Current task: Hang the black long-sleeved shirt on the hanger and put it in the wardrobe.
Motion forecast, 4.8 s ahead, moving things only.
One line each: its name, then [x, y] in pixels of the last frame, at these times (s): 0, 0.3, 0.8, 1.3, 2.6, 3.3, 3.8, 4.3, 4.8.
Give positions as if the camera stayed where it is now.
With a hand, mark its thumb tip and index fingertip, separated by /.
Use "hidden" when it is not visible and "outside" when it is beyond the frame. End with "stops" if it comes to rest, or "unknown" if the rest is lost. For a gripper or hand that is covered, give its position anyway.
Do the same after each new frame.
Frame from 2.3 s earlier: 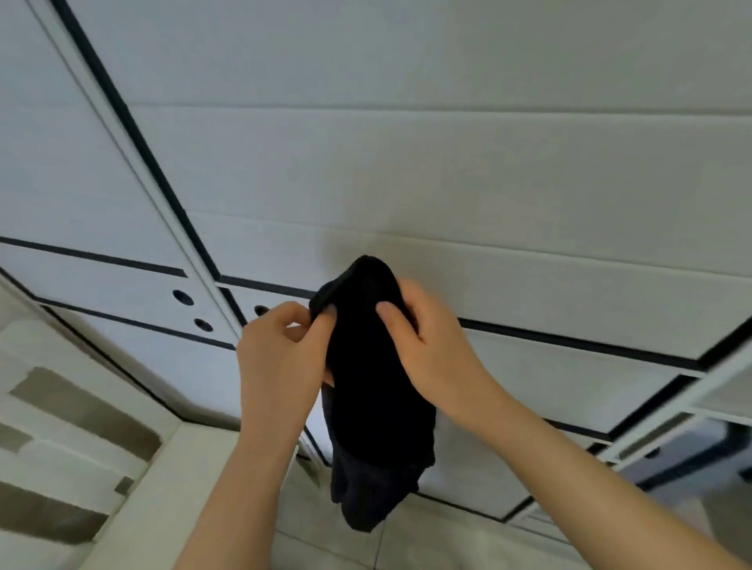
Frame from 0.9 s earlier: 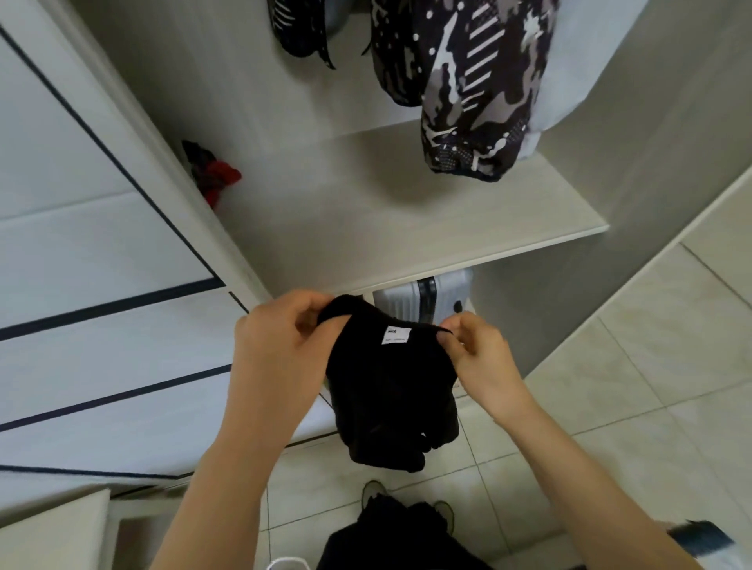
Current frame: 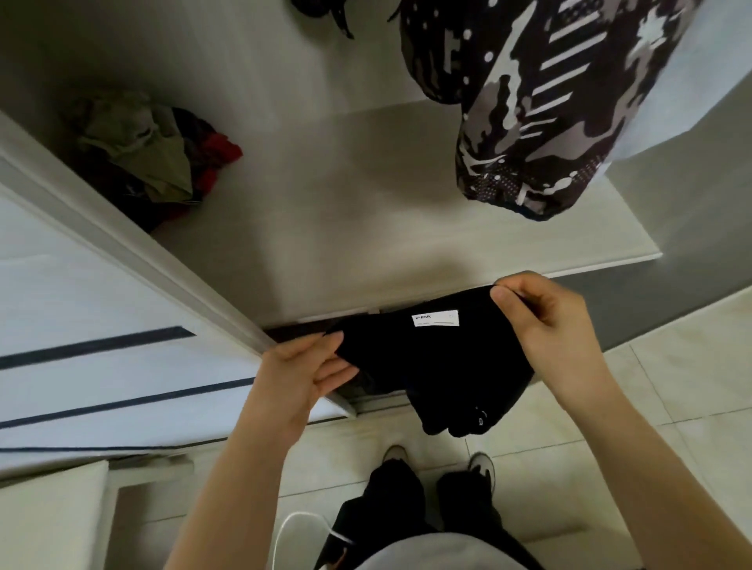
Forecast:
black long-sleeved shirt: [447, 362] [458, 356] [477, 381] [448, 389] hidden hidden hidden hidden hidden
left hand: [342, 340]/[349, 339] [356, 341]/[378, 338] [380, 330]/[394, 341] [283, 94]/[307, 113] unknown
right hand: [494, 289]/[488, 302] [519, 280]/[515, 292] [515, 276]/[515, 283] [470, 227]/[455, 237] unknown

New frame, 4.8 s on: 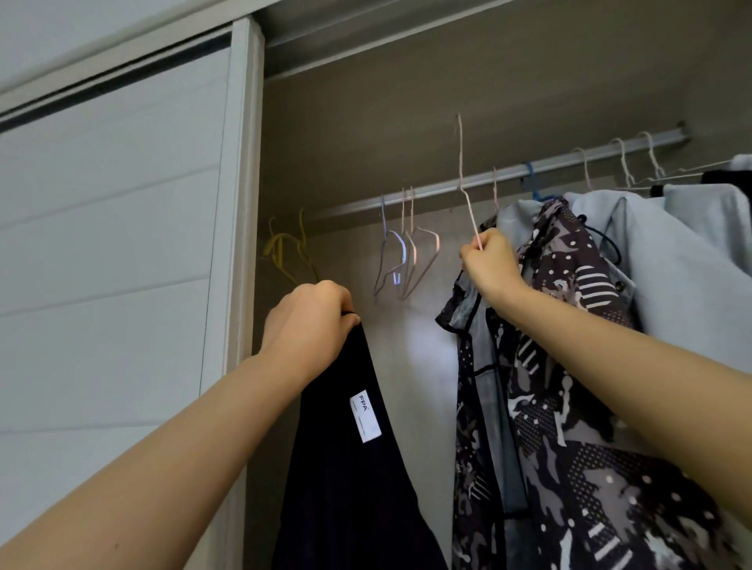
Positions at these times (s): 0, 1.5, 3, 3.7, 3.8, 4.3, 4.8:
black long-sleeved shirt: [350, 476] [360, 547] hidden hidden hidden hidden hidden
pink wire hanger: [474, 223] [430, 364] hidden hidden hidden hidden hidden
right hand: [465, 250]/[469, 250] [436, 373]/[432, 391] unknown

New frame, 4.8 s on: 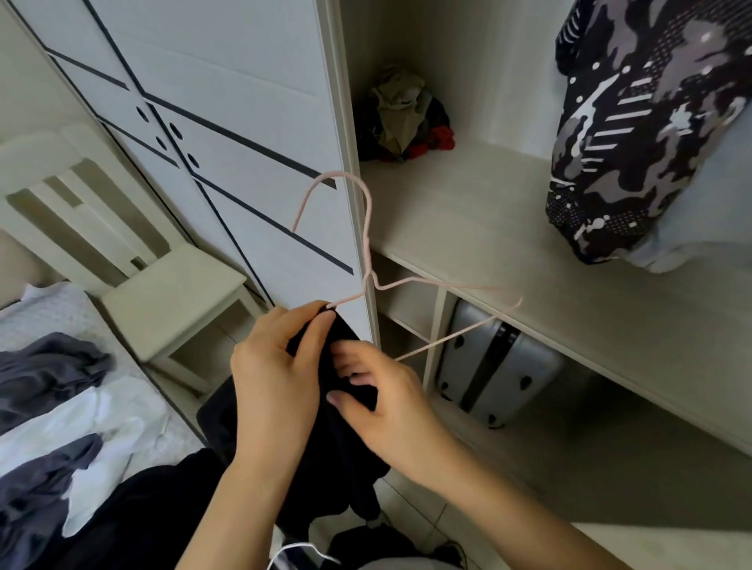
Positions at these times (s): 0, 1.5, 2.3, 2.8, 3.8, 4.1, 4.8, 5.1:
black long-sleeved shirt: [329, 452] [348, 396] [340, 370] [397, 378] [528, 364] [498, 318] outside outside
pink wire hanger: [376, 311] [339, 318] [376, 287] [406, 276] [531, 42] outside hidden hidden
camouflage patterned jacket: [640, 123] [640, 123] [640, 123] [640, 123] [640, 123] [640, 123] [640, 123] outside
left hand: [326, 314]/[342, 304] [269, 319]/[278, 311] [277, 285]/[279, 285] [313, 253]/[319, 252] [614, 185]/[562, 156] [571, 131]/[637, 40] unknown
right hand: [327, 394]/[322, 348] [417, 297]/[411, 309] [454, 293]/[431, 273] [478, 298]/[470, 314] [521, 84]/[508, 100] outside unknown

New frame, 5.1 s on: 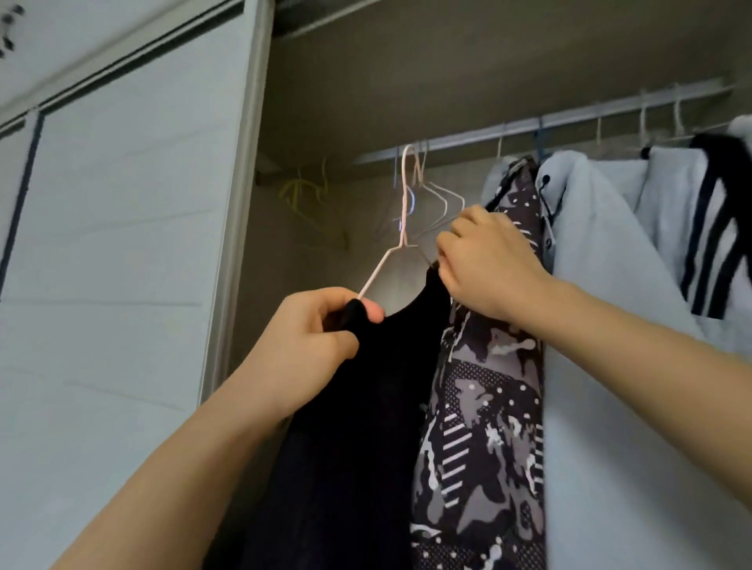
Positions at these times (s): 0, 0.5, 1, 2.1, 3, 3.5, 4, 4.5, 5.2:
black long-sleeved shirt: [347, 452] [425, 399] [463, 370] [440, 402] [471, 343] [457, 330] [459, 334] [464, 421] [482, 447]
pink wire hanger: [397, 264] [463, 239] [473, 213] [470, 235] [478, 156] [466, 173] [468, 171] [494, 175] hidden
camouflage patterned jacket: [484, 388] [534, 369] [556, 350] [532, 367] [557, 329] [549, 316] [540, 331] [535, 394] [547, 475]
left hand: [342, 351]/[387, 327] [428, 296]/[462, 279] [450, 251]/[482, 241] [453, 265]/[455, 279] [486, 183]/[479, 184] [473, 198]/[465, 199] [475, 208]/[480, 200] [475, 287]/[475, 239] outside/[268, 569]
right hand: [446, 258]/[461, 258] [517, 257]/[519, 244] [537, 243]/[536, 209] [527, 246]/[526, 213] [540, 258]/[537, 218] [534, 246]/[531, 206] [524, 246]/[524, 203] [522, 298]/[522, 249] outside/[368, 503]

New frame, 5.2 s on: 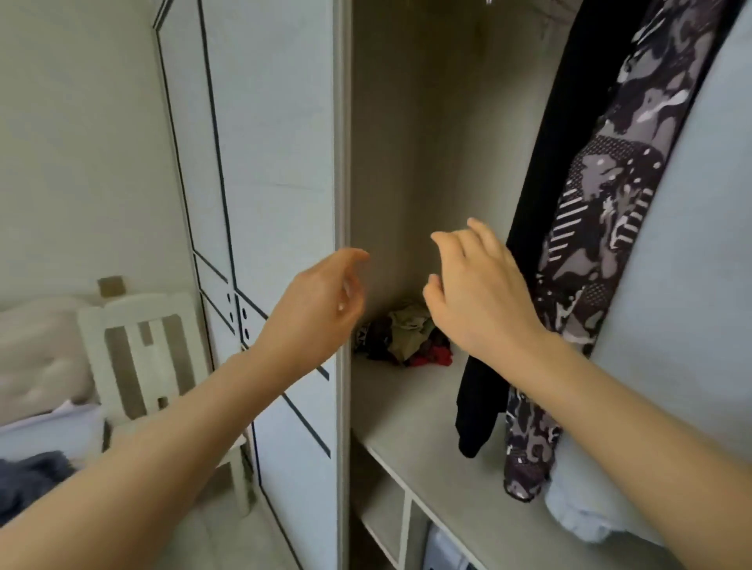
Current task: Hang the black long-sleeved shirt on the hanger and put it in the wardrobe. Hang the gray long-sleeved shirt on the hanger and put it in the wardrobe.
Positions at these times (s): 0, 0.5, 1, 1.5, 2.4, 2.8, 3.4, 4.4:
gray long-sleeved shirt: [29, 484] [29, 484] [29, 484] [29, 484] [29, 484] [29, 484] outside [107, 387]
left hand: [360, 285]/[371, 252] [132, 502]/[140, 476] outside [39, 543]/[39, 544] outside [16, 486]/[24, 474] outside [67, 357]/[65, 352]
right hand: [435, 273]/[440, 236] [215, 450]/[214, 417] [131, 521]/[130, 503] [131, 463]/[127, 460] [75, 443]/[78, 444] [58, 464]/[65, 454] [68, 460]/[64, 467] [117, 351]/[117, 352]

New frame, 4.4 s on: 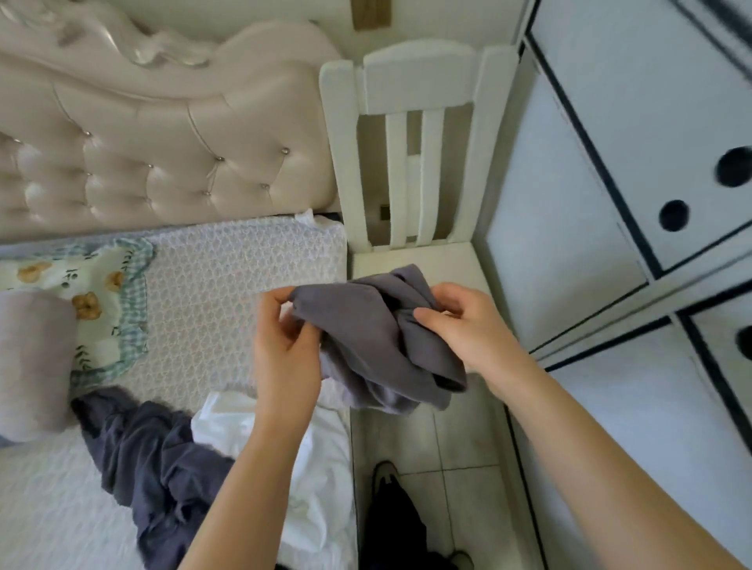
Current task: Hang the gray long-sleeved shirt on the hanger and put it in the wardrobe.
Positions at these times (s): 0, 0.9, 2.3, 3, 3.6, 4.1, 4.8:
gray long-sleeved shirt: [376, 338] outside outside outside hidden hidden hidden
left hand: [315, 310]/[312, 299] outside outside unknown
right hand: [412, 307]/[410, 304] outside outside unknown

